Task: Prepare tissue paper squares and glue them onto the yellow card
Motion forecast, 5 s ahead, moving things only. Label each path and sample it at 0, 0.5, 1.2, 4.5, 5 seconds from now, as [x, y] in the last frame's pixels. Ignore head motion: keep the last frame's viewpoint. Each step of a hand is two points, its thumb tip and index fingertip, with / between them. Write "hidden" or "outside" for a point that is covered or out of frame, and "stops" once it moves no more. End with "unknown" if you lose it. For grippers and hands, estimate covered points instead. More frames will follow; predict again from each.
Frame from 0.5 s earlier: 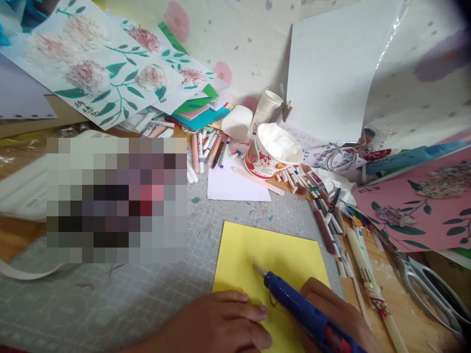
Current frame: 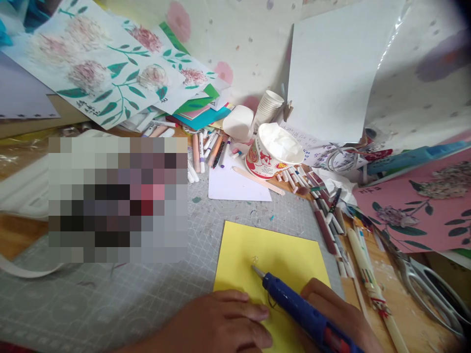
blue hot glue gun: [311, 318] [313, 315] [320, 308] [301, 315] [303, 316]
left hand: outside outside outside/[268, 352] unknown
right hand: [297, 316]/[301, 329] [300, 316]/[304, 332] [306, 308]/[306, 321] [290, 316]/[298, 331] [294, 313]/[302, 331]

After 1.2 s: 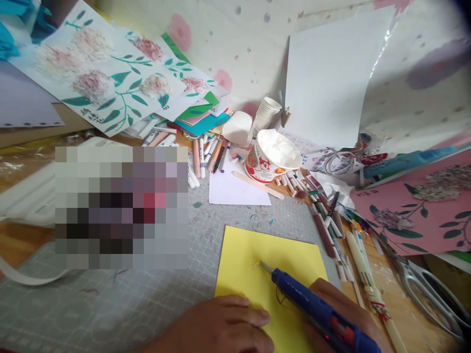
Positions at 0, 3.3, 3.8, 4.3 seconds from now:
blue hot glue gun: [321, 314] [303, 321] [304, 323] [309, 318]
right hand: [308, 314]/[308, 327] [292, 323]/[300, 338] [296, 320]/[304, 338] [295, 316]/[303, 334]

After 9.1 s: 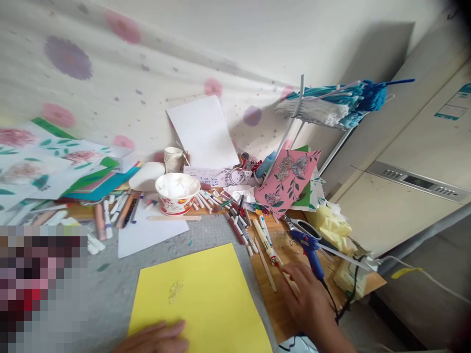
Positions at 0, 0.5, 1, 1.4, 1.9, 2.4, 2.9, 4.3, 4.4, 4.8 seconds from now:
wooden craft stick: [265, 265] [244, 243] [222, 219] [224, 218] [222, 216] [218, 218] [212, 227] [193, 248] [193, 247] [203, 237]
bunch of white tissue squares: hidden hidden hidden [182, 189] [167, 200] [166, 233] stops
white tissue square: hidden hidden hidden hidden hidden hidden [177, 262] [181, 283] stops
right hand: [281, 277]/[278, 272] [270, 272]/[261, 270] [216, 206]/[210, 210] [217, 207]/[214, 207] [216, 207]/[213, 207] [211, 213]/[207, 206] [212, 212]/[205, 228] [182, 234]/[192, 253] [182, 233]/[191, 252] [199, 216]/[202, 235]

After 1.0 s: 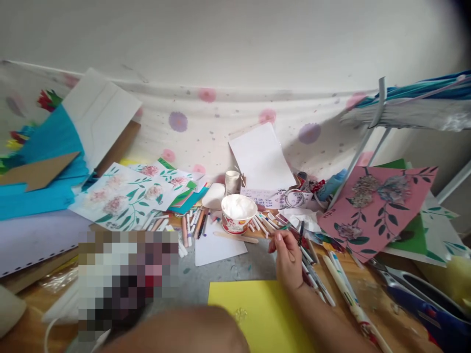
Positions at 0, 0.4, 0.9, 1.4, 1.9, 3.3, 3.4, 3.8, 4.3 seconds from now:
wooden craft stick: [285, 246] [286, 244] [283, 241] [280, 244] [275, 253] [258, 272] [258, 271] [265, 261] [265, 261]
bunch of white tissue squares: hidden [243, 208] [234, 218] [232, 249] stops
white tissue square: hidden hidden hidden hidden [241, 282] [246, 307] stops
right hand: [277, 230]/[271, 232] [278, 231]/[273, 229] [276, 231]/[273, 229] [273, 237]/[267, 228] [274, 236]/[267, 252] [247, 254]/[255, 276] [247, 253]/[255, 275] [261, 237]/[263, 258] [261, 236]/[263, 259]

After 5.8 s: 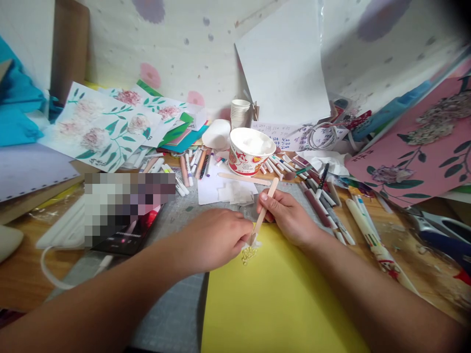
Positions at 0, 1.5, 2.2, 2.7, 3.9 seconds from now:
wooden craft stick: [264, 210] [279, 191] [266, 198] [258, 212] [260, 213]
white tissue square: hidden hidden [238, 213] [236, 254] [239, 253]
left hand: [244, 236]/[238, 246] [232, 202]/[235, 203] [230, 222]/[224, 232] [239, 241]/[229, 252] [241, 237]/[232, 246]
right hand: [259, 193]/[259, 212] [283, 173]/[278, 189] [265, 190]/[257, 201] [253, 198]/[251, 217] [257, 200]/[254, 216]

